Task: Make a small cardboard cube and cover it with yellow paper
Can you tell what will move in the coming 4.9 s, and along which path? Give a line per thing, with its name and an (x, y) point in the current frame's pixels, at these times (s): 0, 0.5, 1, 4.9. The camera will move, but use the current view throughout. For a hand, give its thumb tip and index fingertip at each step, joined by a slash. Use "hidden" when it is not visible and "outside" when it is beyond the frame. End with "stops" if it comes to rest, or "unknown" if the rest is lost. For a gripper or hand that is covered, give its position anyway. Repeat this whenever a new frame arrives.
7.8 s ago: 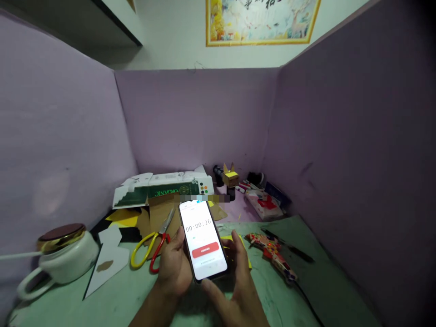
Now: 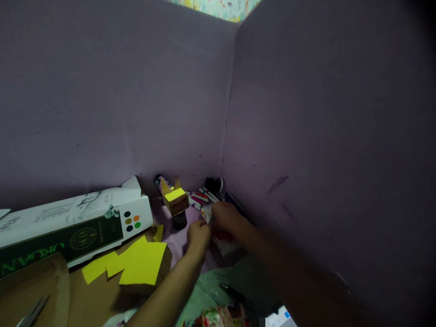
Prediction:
smartphone: (281, 319) (281, 319) (281, 319) (225, 217)
teal paper cutout: hidden (213, 213) (214, 203) hidden

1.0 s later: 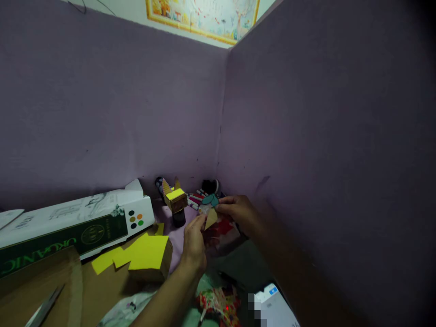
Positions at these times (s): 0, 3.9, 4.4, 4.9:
smartphone: (274, 308) (221, 215) (223, 217) (223, 217)
patterned hot glue gun: (219, 306) (219, 306) (232, 321) (261, 277)
small cardboard triangle: (211, 218) hidden hidden outside
teal paper cutout: (211, 201) hidden hidden outside
right hand: (216, 208)/(213, 207) (216, 231)/(237, 213) outside (265, 302)/(265, 301)

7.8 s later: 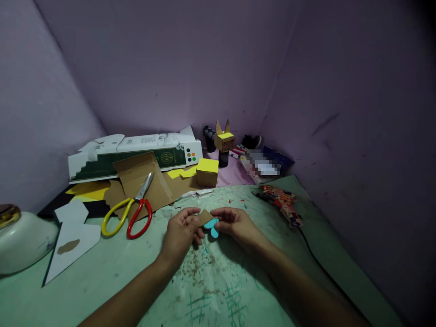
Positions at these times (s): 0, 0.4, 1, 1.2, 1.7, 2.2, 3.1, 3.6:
cardboard cube with yellow top: (207, 172) (207, 172) (207, 172) (207, 172) (207, 172) (207, 172) (208, 169) (213, 216)
small cardboard triangle: (204, 218) (201, 217) (191, 208) (190, 212) (194, 214) (195, 214) (237, 201) (254, 182)
teal paper cutout: (212, 226) (218, 219) (223, 193) (239, 170) (293, 168) (326, 233) stops
left hand: (201, 215)/(200, 212) (199, 215)/(199, 214) (188, 208)/(188, 205) (191, 210)/(188, 207) (194, 214)/(189, 210) (194, 212)/(188, 208) (220, 175)/(199, 161) (207, 230)/(197, 190)
right hand: (213, 228)/(211, 215) (217, 219)/(215, 211) (219, 192)/(219, 191) (239, 167)/(241, 170) (287, 163)/(290, 162) (337, 226)/(332, 230) (238, 192)/(235, 193) (259, 183)/(259, 187)

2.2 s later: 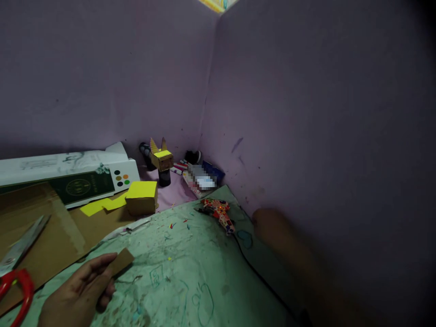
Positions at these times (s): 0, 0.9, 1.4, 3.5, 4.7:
cardboard cube with yellow top: (142, 197) (141, 196) (141, 262) (145, 261) (145, 261)
small cardboard triangle: (121, 263) (171, 231) (186, 207) hidden hidden
left hand: (115, 264)/(111, 257) (156, 201)/(128, 188) (128, 290)/(119, 231) outside unknown
right hand: (254, 226)/(252, 231) (170, 221)/(170, 221) (189, 207)/(193, 209) (163, 207)/(173, 210) (127, 181)/(125, 186)

